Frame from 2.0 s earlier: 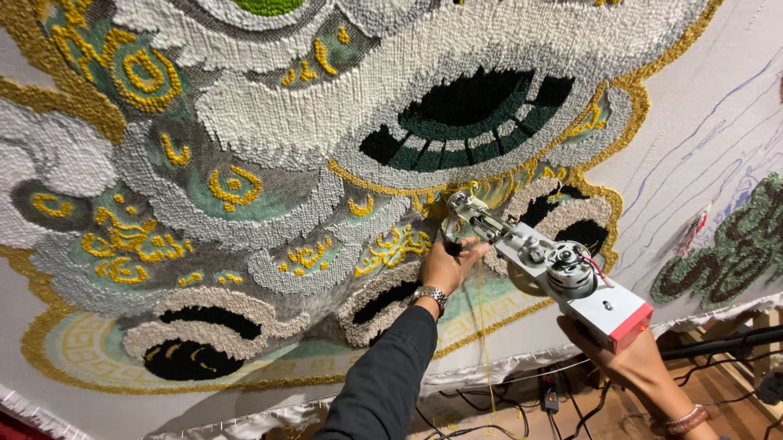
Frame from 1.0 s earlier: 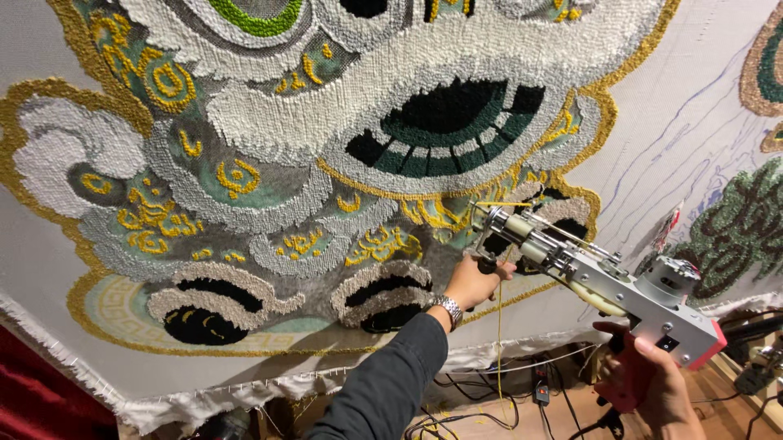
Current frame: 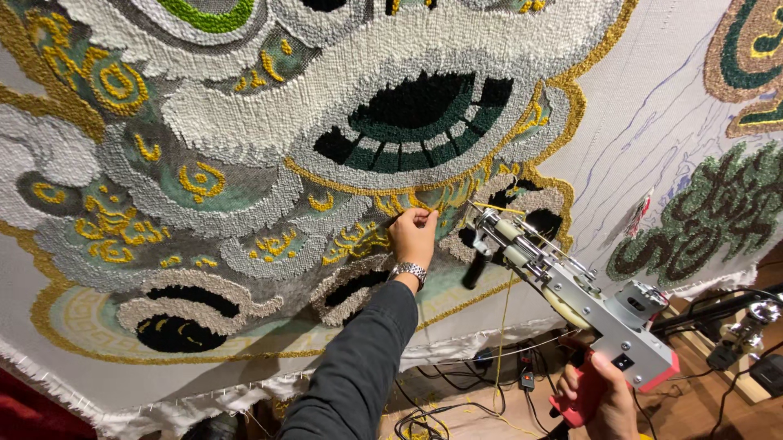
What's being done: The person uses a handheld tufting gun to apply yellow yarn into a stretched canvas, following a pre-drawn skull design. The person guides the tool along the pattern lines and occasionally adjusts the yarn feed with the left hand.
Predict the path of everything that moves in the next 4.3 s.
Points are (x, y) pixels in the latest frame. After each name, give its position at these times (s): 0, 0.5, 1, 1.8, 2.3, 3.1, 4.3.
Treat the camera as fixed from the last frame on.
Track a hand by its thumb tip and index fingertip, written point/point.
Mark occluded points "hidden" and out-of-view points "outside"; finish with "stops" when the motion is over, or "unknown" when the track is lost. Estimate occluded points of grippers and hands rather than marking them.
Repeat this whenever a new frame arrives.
silver tufting gun with red handle: (575, 296) (563, 299) (556, 302) (557, 298) (555, 298) (551, 294) (517, 270)
yellow yarn strand: (453, 203) (451, 217) (449, 215) (470, 336) stops
left hand: (434, 211)/(426, 216) (444, 228)/(438, 230) (434, 214)/(431, 219) (484, 283)/(482, 275) (484, 279)/(485, 271) (484, 283)/(479, 284) (443, 258)/(432, 262)
right hand: (595, 356)/(563, 341) (581, 358)/(569, 354) (578, 359)/(564, 360) (582, 352)/(567, 359) (580, 350)/(556, 351) (577, 341)/(543, 341) (513, 310)/(514, 328)

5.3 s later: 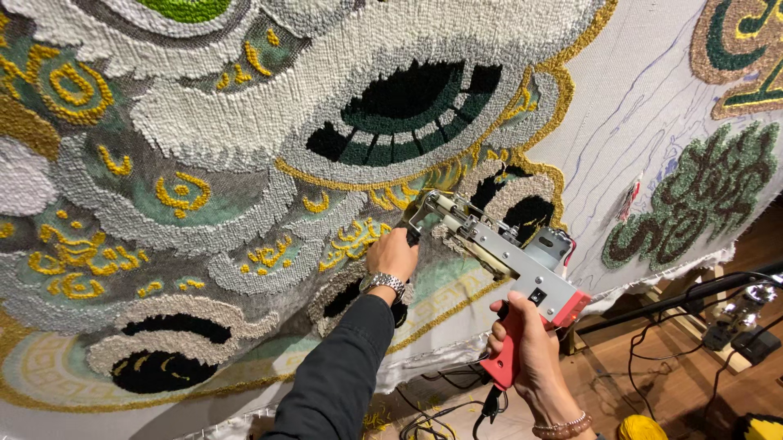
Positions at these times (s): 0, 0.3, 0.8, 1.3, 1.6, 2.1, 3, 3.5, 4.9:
silver tufting gun with red handle: (511, 259) (515, 260) (521, 259) (523, 261) (522, 261) (520, 262) (520, 256) (563, 255) (601, 199)
yellow yarn strand: (479, 339) (479, 339) (479, 339) (479, 339) (479, 339) (479, 339) (479, 339) (479, 339) (566, 319)
left hand: (416, 246)/(406, 246) (418, 246)/(408, 243) (421, 245)/(411, 243) (423, 242)/(417, 243) (421, 238)/(413, 240) (419, 232)/(416, 244) (421, 226)/(417, 239) (486, 249)/(481, 239) (503, 247)/(508, 243)
right hand: (514, 295)/(497, 310) (519, 295)/(502, 310) (523, 299)/(506, 313) (515, 302)/(505, 315) (513, 306)/(506, 316) (512, 304)/(508, 317) (517, 300)/(515, 317) (581, 313)/(572, 320) (630, 379)/(649, 392)

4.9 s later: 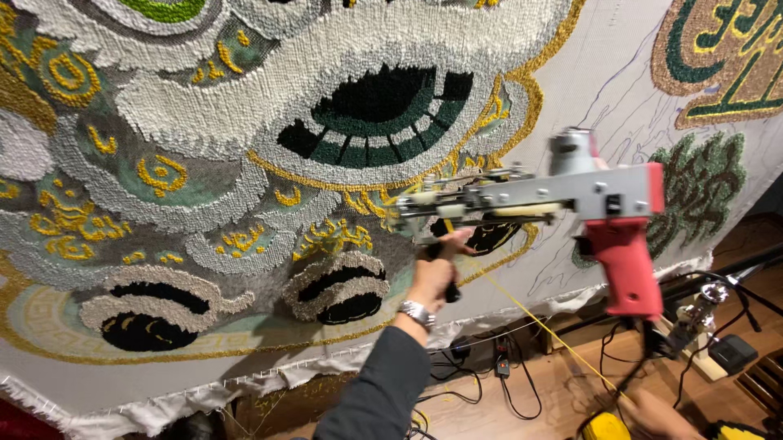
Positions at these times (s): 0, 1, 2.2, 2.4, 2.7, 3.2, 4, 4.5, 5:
silver tufting gun with red handle: (551, 198) (406, 319) (431, 284) (446, 271) (467, 271) (513, 274) (512, 267) (494, 249) (474, 243)
yellow yarn strand: (538, 321) (538, 105) (403, 320) stops
left hand: (459, 237)/(467, 235) (343, 326)/(338, 335) (353, 298)/(366, 303) (372, 289)/(380, 293) (392, 284)/(398, 290) (438, 271)/(426, 279) (439, 264)/(427, 264) (424, 245)/(412, 250) (397, 230)/(388, 235)
right hand: (593, 384)/(611, 399) outside (528, 280)/(503, 257) (529, 312)/(490, 304) (507, 298)/(494, 307) (535, 317)/(530, 317) (530, 308)/(526, 311) (484, 287)/(491, 299) (456, 279)/(451, 289)

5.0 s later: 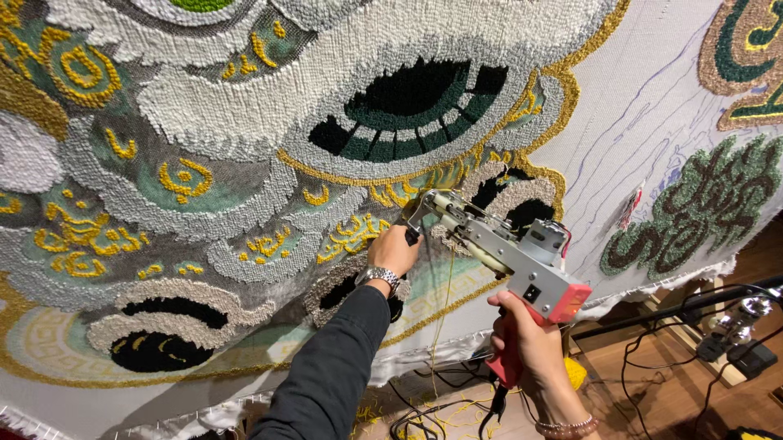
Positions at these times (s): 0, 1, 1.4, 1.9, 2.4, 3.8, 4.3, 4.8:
silver tufting gun with red handle: (511, 252) (507, 252) (511, 253) (513, 253) (516, 252) (689, 270) (511, 232) (421, 272)
yellow yarn strand: (440, 324) (440, 324) (440, 324) (440, 324) (440, 324) (440, 324) (565, 333) (694, 335)
left hand: (421, 238)/(410, 242) (417, 234)/(409, 239) (420, 233)/(411, 238) (426, 228)/(415, 237) (430, 224)/(418, 237) (559, 253)/(552, 276) (404, 237)/(405, 243) (364, 284)/(359, 299)
right hand: (502, 294)/(495, 304) (501, 289)/(493, 304) (503, 291)/(496, 304) (503, 296)/(505, 313) (504, 298)/(508, 312) (634, 288)/(604, 275) (664, 391)/(677, 381) outside

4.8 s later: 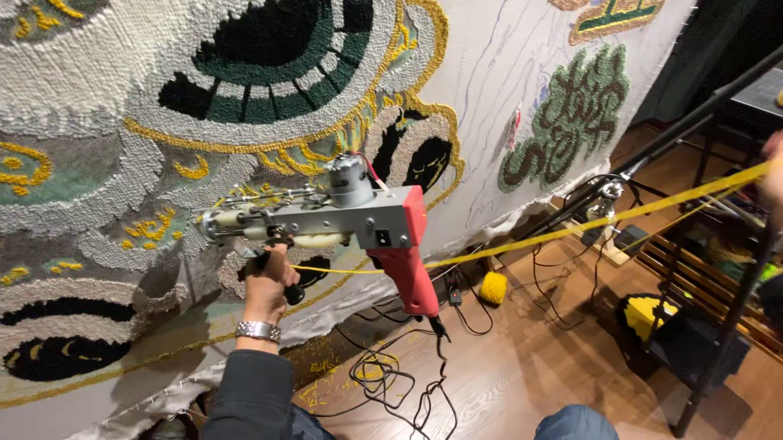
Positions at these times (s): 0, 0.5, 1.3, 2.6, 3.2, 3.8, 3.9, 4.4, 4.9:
silver tufting gun with red handle: (336, 222) (408, 225) (414, 232) (479, 199) (465, 206) (474, 207) (477, 209) (475, 208) (468, 206)
yellow yarn strand: (575, 229) (603, 247) (398, 260) stops
left hand: (283, 245)/(280, 261) (338, 240)/(339, 247) (343, 253)/(345, 261) (313, 158)/(332, 125) (309, 161)/(334, 122) (376, 210)/(360, 192) (398, 225)/(382, 216) (399, 226)/(404, 228) (397, 226)/(397, 233)
right hand: (726, 240)/(740, 256) (744, 146)/(734, 163) (533, 242)/(497, 204) (501, 229)/(495, 232) (487, 235)/(490, 236) (504, 235)/(502, 238) (504, 238)/(503, 238) (499, 232)/(501, 235) (493, 228)/(492, 237)

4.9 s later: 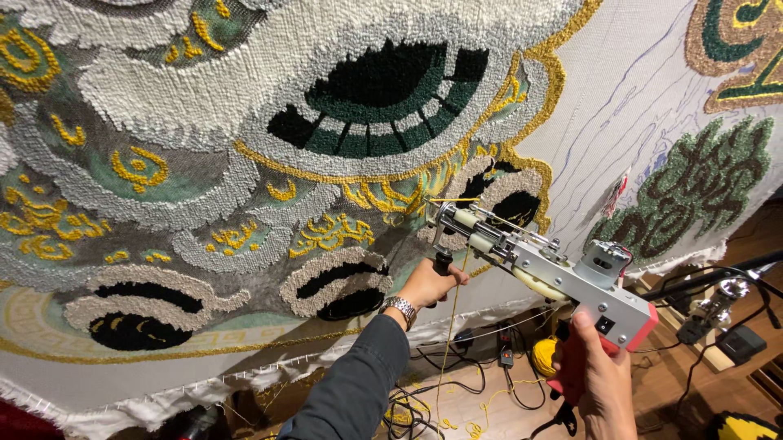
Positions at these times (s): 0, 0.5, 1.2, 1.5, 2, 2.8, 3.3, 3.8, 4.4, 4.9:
silver tufting gun with red handle: (553, 275) (547, 264) (527, 253) (519, 253) (495, 252) (486, 250) (486, 249) (486, 245) stops
left hand: (464, 274)/(462, 281) (459, 273)/(452, 278) (452, 249)/(449, 252) (447, 252)/(444, 258) (422, 232)/(406, 242) (409, 221)/(394, 234) (411, 217)/(400, 228) (414, 210)/(404, 220) (414, 211)/(405, 226) (418, 204)/(410, 221)
right hand: (582, 314)/(577, 321) (571, 305)/(567, 315) (535, 295)/(529, 314) (525, 296)/(516, 317) (478, 297)/(481, 315) (463, 290)/(461, 303) (464, 288)/(462, 300) (465, 289)/(474, 311) (466, 292)/(472, 313) (468, 292)/(484, 287)

